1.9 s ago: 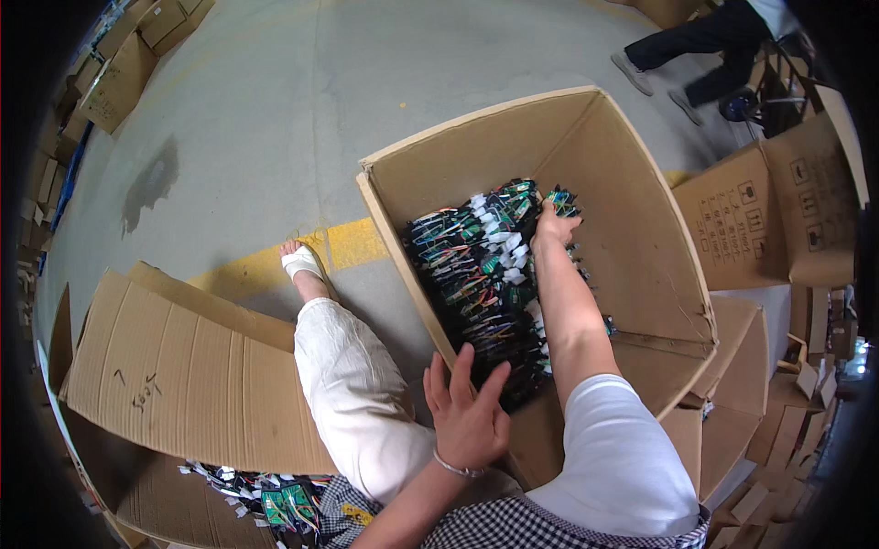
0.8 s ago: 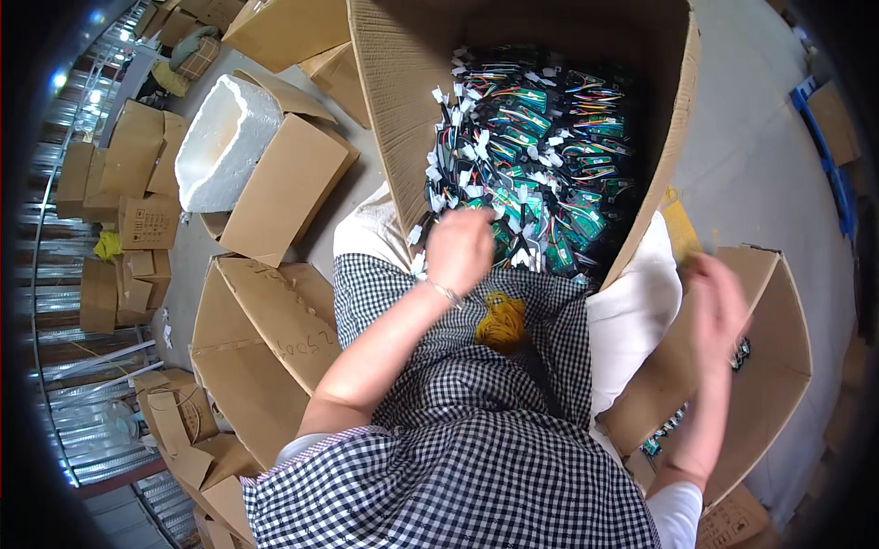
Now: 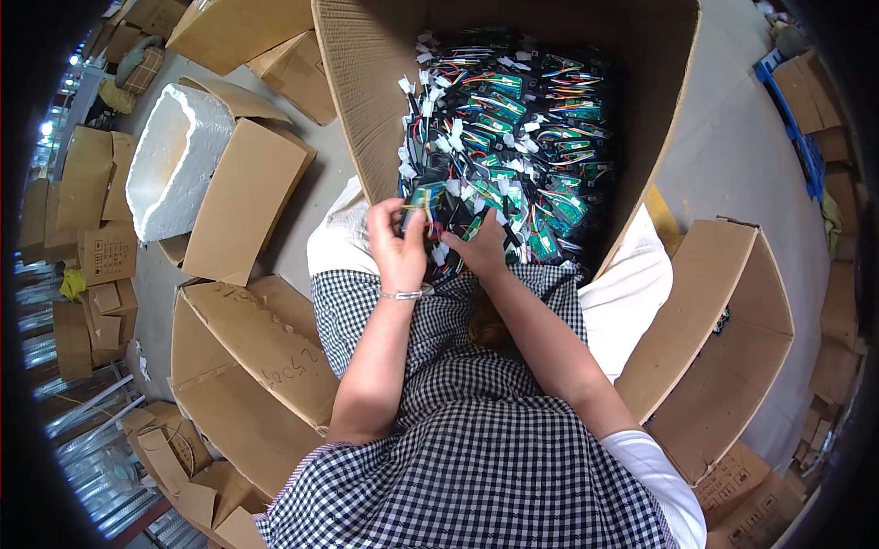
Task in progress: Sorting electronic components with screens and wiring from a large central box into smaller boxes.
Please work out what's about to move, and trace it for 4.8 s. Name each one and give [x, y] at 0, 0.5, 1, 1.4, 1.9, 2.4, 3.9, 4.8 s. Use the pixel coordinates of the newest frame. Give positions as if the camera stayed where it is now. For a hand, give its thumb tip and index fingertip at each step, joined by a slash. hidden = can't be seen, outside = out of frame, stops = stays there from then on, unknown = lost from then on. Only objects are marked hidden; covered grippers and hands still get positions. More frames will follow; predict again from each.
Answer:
large cardboard box: [503, 124] [503, 124] [503, 124] [503, 124] [503, 124] [503, 124] [490, 56] [493, 46]
banded pair of display modules: [424, 209] [430, 235] [609, 235] [735, 336] [701, 337] [725, 319] hidden hidden
banded pair of display modules: [471, 224] [500, 241] [628, 222] [725, 333] [698, 339] [721, 324] hidden hidden
left hand: [417, 213]/[399, 205] [410, 235]/[422, 224] [594, 265]/[618, 217] [683, 366]/[707, 334] [663, 376]/[683, 369] [666, 373]/[679, 361] [327, 124]/[305, 111] [341, 117]/[344, 107]
right hand: [445, 240]/[494, 209] [505, 267]/[526, 203] [597, 276]/[639, 199] [734, 338]/[731, 337] [704, 333]/[697, 334] [736, 320]/[736, 315] [437, 66]/[443, 45] [446, 95]/[445, 59]

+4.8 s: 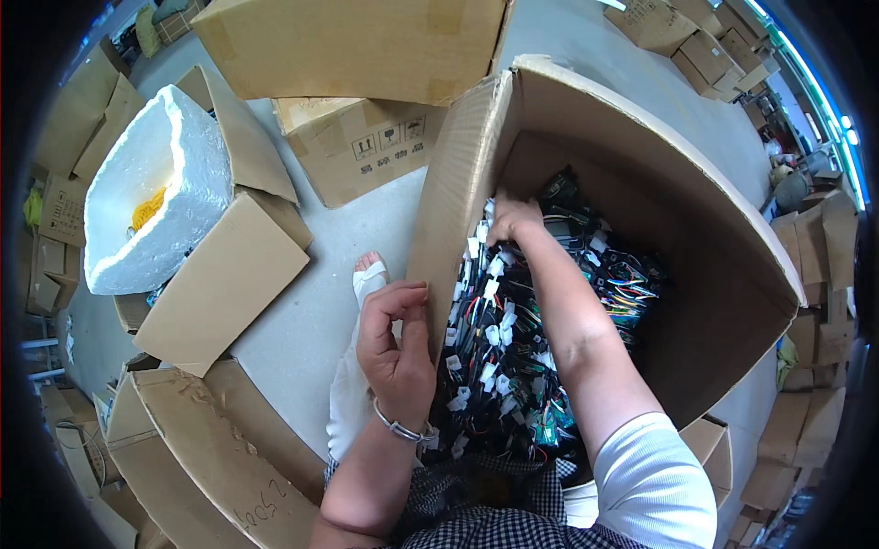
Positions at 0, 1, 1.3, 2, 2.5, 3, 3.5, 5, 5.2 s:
large cardboard box: [597, 254] [611, 298] [605, 294] [598, 273] [605, 273] [607, 304] [578, 306] [586, 323] [600, 331]
left hand: [410, 306]/[419, 295] [412, 281]/[420, 275] [406, 282]/[415, 276] [400, 285]/[410, 279] [406, 280]/[416, 273] [403, 286]/[414, 274] [426, 274]/[410, 247] [424, 357]/[401, 306] [447, 367]/[423, 330]
right hand: [493, 245]/[502, 195] [462, 417]/[470, 389] [553, 355]/[564, 320] [564, 256]/[569, 245] [569, 255]/[571, 237] [583, 343]/[585, 322] [539, 457]/[556, 431] [591, 401]/[594, 396] [566, 382]/[578, 376]

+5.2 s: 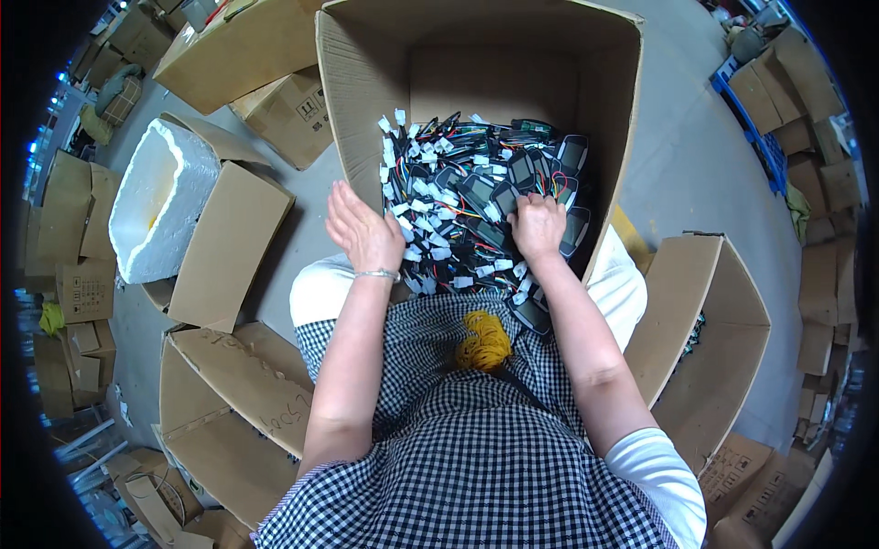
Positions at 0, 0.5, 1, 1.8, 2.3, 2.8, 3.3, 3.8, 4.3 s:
silver-rimmed wired display module: hidden [450, 189] [459, 214] [468, 305] [472, 334] [507, 276] [403, 281] [394, 337] [429, 333]
black wired display module: hidden [525, 211] [532, 195] [566, 303] [474, 317] [507, 268] [397, 275] [388, 333] [425, 332]
left hand: [386, 212]/[345, 176] [475, 198]/[458, 198] [436, 200]/[437, 204] [465, 269]/[511, 324] [466, 277]/[509, 321] [498, 312]/[487, 331] [409, 294]/[443, 263] [404, 359]/[420, 339] [435, 351]/[449, 345]
right hand: [516, 216]/[524, 207] [511, 221]/[520, 205] [549, 227]/[561, 223] [600, 314]/[631, 301] [506, 361]/[516, 343] [532, 292]/[539, 269] [488, 323]/[491, 277] [487, 320]/[492, 319] [496, 326]/[499, 324]

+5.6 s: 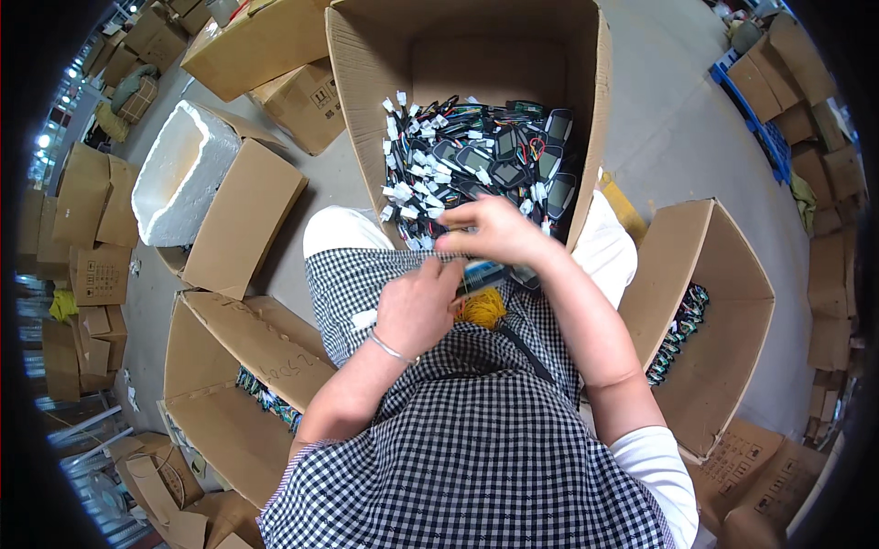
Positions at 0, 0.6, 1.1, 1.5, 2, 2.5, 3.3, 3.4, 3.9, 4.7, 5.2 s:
silver-rimmed wired display module: [478, 279] [451, 277] [421, 211] [419, 210] [419, 210] [419, 210] [419, 210] [419, 210] [419, 210] [419, 210] hidden
black wired display module: [478, 274] [447, 278] [421, 209] [419, 210] [419, 210] [419, 210] [419, 210] [419, 210] [419, 210] [419, 210] hidden
gray-rimmed wired display module: [526, 274] [526, 274] [526, 268] [423, 238] [417, 229] [443, 240] [461, 259] [461, 246] [417, 259] [444, 271] [414, 226]
black wired display module: hidden hidden hidden [500, 163] [499, 180] [457, 287] [463, 250] [460, 240] [415, 256] [442, 271] [402, 232]
yellow rubber band: [470, 270] [443, 279] [421, 207] hidden hidden hidden hidden hidden hidden hidden hidden
yellow rubber band: hidden hidden hidden hidden hidden hidden hidden hidden [486, 286] [471, 267] [451, 275]
left hand: [447, 298]/[448, 271] [449, 299]/[450, 284] [425, 226]/[406, 204] [443, 237]/[436, 219] [433, 225]/[439, 225] [405, 224]/[468, 225] [469, 277]/[486, 253] [458, 256]/[470, 243] [400, 260]/[416, 257] [435, 280]/[444, 276] [389, 246]/[426, 247]
right hand: [450, 244]/[443, 222] [527, 220]/[517, 200] [530, 275]/[535, 265] [493, 197]/[493, 176] [506, 192]/[514, 175] [492, 280]/[482, 274] [464, 243]/[441, 201] [458, 230]/[443, 196] [489, 286]/[493, 285] [467, 273]/[467, 271] [482, 298]/[470, 297]

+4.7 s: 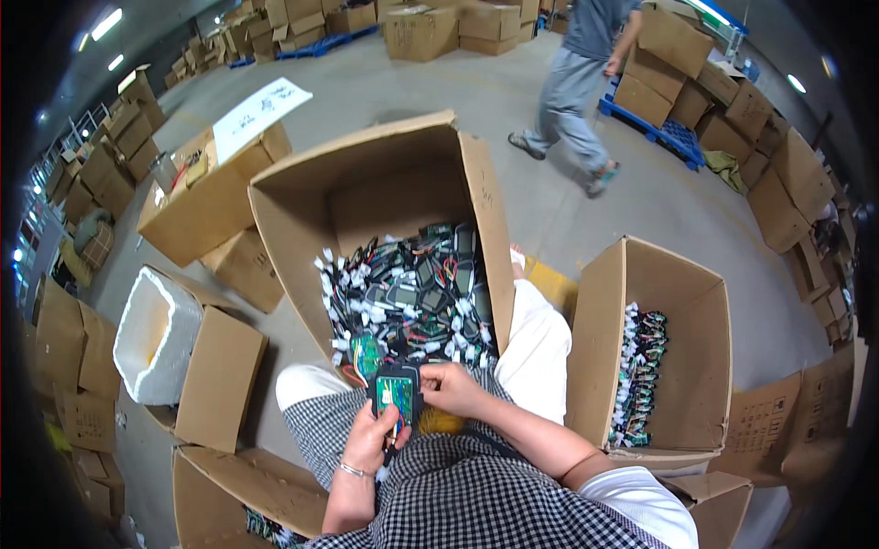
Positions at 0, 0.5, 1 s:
gray-rimmed wired display module: [397, 394] [360, 365] [373, 360]
black wired display module: [394, 394] [352, 371] [370, 359]
yellow rubber band: [419, 384] [402, 395] [376, 365]
left hand: [389, 403]/[398, 398] [344, 384]/[374, 379] [420, 406]/[407, 391]
right hand: [417, 390]/[416, 389] [435, 407]/[426, 408] [408, 400]/[393, 362]

